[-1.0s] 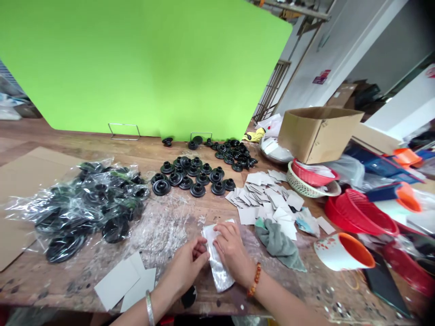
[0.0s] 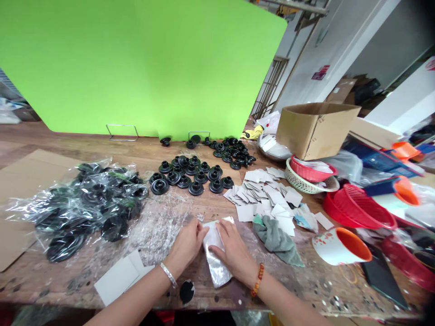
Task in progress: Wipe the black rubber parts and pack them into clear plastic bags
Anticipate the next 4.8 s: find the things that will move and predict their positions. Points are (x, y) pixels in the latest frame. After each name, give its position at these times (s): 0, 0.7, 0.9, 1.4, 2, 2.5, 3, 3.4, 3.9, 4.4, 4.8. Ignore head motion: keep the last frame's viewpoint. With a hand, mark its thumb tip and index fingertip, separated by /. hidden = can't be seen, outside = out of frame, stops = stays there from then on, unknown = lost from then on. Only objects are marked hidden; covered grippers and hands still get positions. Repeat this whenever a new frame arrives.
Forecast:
black rubber part: (195, 188) (195, 188) (195, 188) (195, 188) (195, 188) (195, 188) (194, 189) (168, 200) (175, 226) (180, 233) (142, 210)
clear plastic bag: hidden (211, 239) (202, 239) (163, 245) (166, 244) (169, 245) (174, 224) (176, 233) (180, 246) (178, 242) (141, 212)
left hand: (206, 229)/(203, 233) (205, 230)/(209, 239) (196, 227)/(199, 234) (147, 225)/(147, 218) (154, 228)/(155, 225) (154, 221)/(155, 234) (161, 212)/(161, 221) (171, 220)/(174, 222) (169, 213)/(169, 218) (165, 217)/(162, 221) (127, 193)/(123, 193)
right hand: (212, 246)/(213, 225) (212, 252)/(219, 222) (211, 251)/(220, 222) (204, 230)/(207, 214) (158, 225)/(158, 224) (169, 214)/(179, 232) (195, 188)/(187, 186) (168, 191)/(175, 194) (174, 215)/(167, 215) (179, 215)/(178, 212) (191, 182)/(188, 180)

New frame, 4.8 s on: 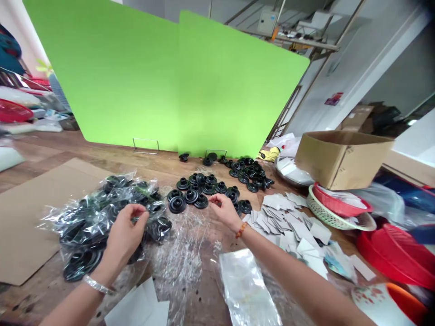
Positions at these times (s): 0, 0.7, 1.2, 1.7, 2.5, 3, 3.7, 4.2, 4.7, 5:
black rubber part: (159, 229) (171, 231) stops
clear plastic bag: (158, 231) (171, 233) stops
pile of black rubber parts: (203, 190) (201, 194) (215, 218) (217, 217) (224, 217) stops
clear plastic bag: hidden hidden hidden hidden hidden (228, 268) (186, 299) (179, 302) outside outside
left hand: (151, 212)/(146, 211) (186, 202)/(184, 178) (202, 223)/(207, 196) (201, 192)/(202, 189) (220, 219)/(215, 217) (226, 274)/(223, 285) (168, 311)/(169, 280) (169, 292)/(168, 282) (182, 312)/(166, 313) (184, 318)/outside
right hand: (212, 204)/(209, 202) (194, 177)/(192, 175) (204, 199)/(200, 195) (231, 184)/(228, 186) (245, 270)/(240, 272) (243, 275)/(236, 256) (210, 276)/(207, 273) (195, 315)/(196, 277) (184, 315)/(181, 301) (179, 306)/(187, 301)

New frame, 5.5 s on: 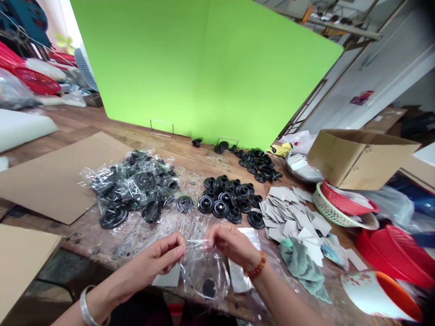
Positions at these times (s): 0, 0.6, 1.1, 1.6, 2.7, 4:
black rubber part: (205, 205) (210, 189) (208, 222) (211, 236) (203, 229) (200, 189)
clear plastic bag: (204, 270) (196, 234) (207, 247) (200, 266) (207, 239) (199, 191)
left hand: (186, 244)/(180, 256) (194, 236)/(196, 242) (206, 232)/(208, 233) (213, 229)/(207, 229) (202, 221)/(198, 220) (206, 174)/(204, 175)
right hand: (211, 228)/(210, 245) (213, 191)/(211, 187) (211, 220)/(210, 222) (213, 220)/(213, 226) (214, 216)/(213, 225) (250, 215)/(248, 215)

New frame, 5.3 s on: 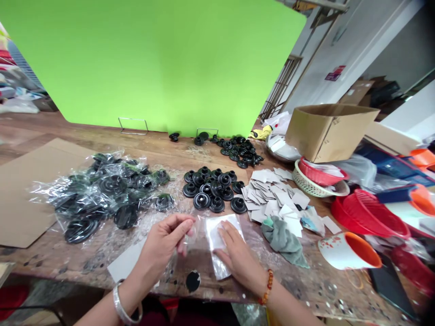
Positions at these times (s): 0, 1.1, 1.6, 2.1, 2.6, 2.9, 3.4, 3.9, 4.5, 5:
black rubber part: (201, 201) (201, 201) (186, 197) (191, 236) (192, 230) (194, 239) (154, 183) (166, 187) stops
clear plastic bag: (197, 233) (189, 257) (190, 237) (197, 266) (194, 251) (195, 245) (154, 185) (166, 188) stops
clear plastic bag: hidden hidden hidden hidden hidden hidden hidden hidden (213, 240) (191, 250)
left hand: (197, 223)/(195, 228) (175, 228)/(175, 237) (183, 233)/(187, 236) (187, 228)/(188, 231) (188, 223)/(185, 228) (185, 226)/(184, 230) (150, 174)/(146, 170) (206, 237)/(207, 244) (208, 233)/(213, 237) (191, 230)/(190, 246)
right hand: (218, 246)/(216, 229) (201, 212)/(195, 217) (192, 195)/(192, 193) (189, 221)/(189, 226) (197, 218)/(199, 223) (199, 220)/(198, 223) (219, 219)/(215, 221) (221, 234)/(215, 236) (221, 240)/(217, 223) (212, 239)/(210, 223)

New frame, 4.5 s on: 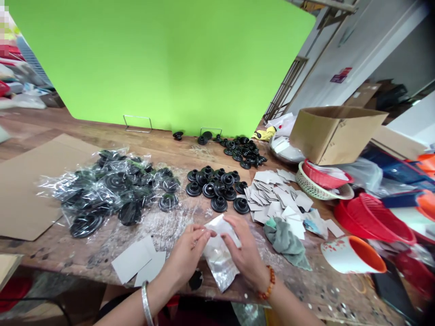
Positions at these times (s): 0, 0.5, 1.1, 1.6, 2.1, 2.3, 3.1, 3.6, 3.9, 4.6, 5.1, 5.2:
black rubber part: (230, 194) (230, 194) (230, 194) (223, 191) (188, 209) (193, 230) (192, 237) (189, 228) (143, 180) (148, 186) stops
clear plastic bag: (216, 240) (195, 249) (187, 263) (183, 247) (191, 238) (192, 255) (195, 254) (187, 233) (144, 182) (148, 188) stops
left hand: (212, 232)/(216, 237) (195, 229)/(193, 245) (184, 226)/(183, 241) (177, 229)/(176, 235) (185, 226)/(192, 228) (190, 225)/(189, 228) (183, 222)/(180, 227) (183, 211)/(181, 215) (154, 178)/(148, 173) (214, 228)/(219, 235) (211, 228)/(218, 236) (210, 227)/(217, 235)
right hand: (224, 240)/(221, 222) (215, 238)/(212, 223) (197, 232)/(205, 253) (225, 190)/(218, 183) (195, 200)/(193, 207) (193, 217)/(189, 225) (199, 222)/(202, 224) (211, 217)/(208, 217) (221, 239)/(219, 242) (221, 238)/(219, 237) (220, 237)/(219, 235) (221, 237)/(220, 240)

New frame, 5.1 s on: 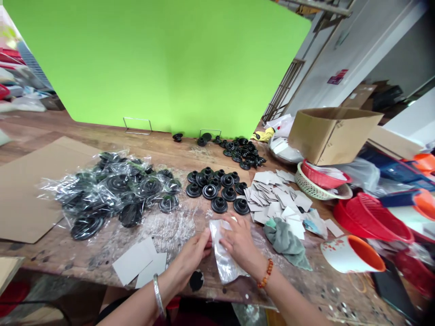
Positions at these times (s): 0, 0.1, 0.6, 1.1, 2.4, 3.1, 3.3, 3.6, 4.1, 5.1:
black rubber part: (210, 192) (210, 192) (210, 192) (210, 192) (189, 191) (187, 224) (188, 227) (192, 227) (198, 222) hidden
clear plastic bag: hidden hidden (209, 235) (191, 246) (189, 225) (190, 241) (190, 244) (195, 239) (194, 225) hidden
left hand: (212, 228)/(219, 236) (210, 227)/(218, 235) (201, 222)/(217, 231) (194, 228)/(189, 228) (187, 225)/(189, 228) (187, 214)/(183, 218) (187, 213)/(183, 219) (188, 215)/(184, 220) (188, 216)/(182, 220) (213, 246)/(214, 244)
right hand: (221, 237)/(219, 235) (222, 237)/(221, 240) (222, 247)/(213, 244) (196, 238)/(197, 242) (193, 188)/(195, 188) (191, 219)/(192, 222) (194, 223)/(199, 228) (201, 212)/(203, 216) (208, 207)/(202, 207) (224, 243)/(219, 246)

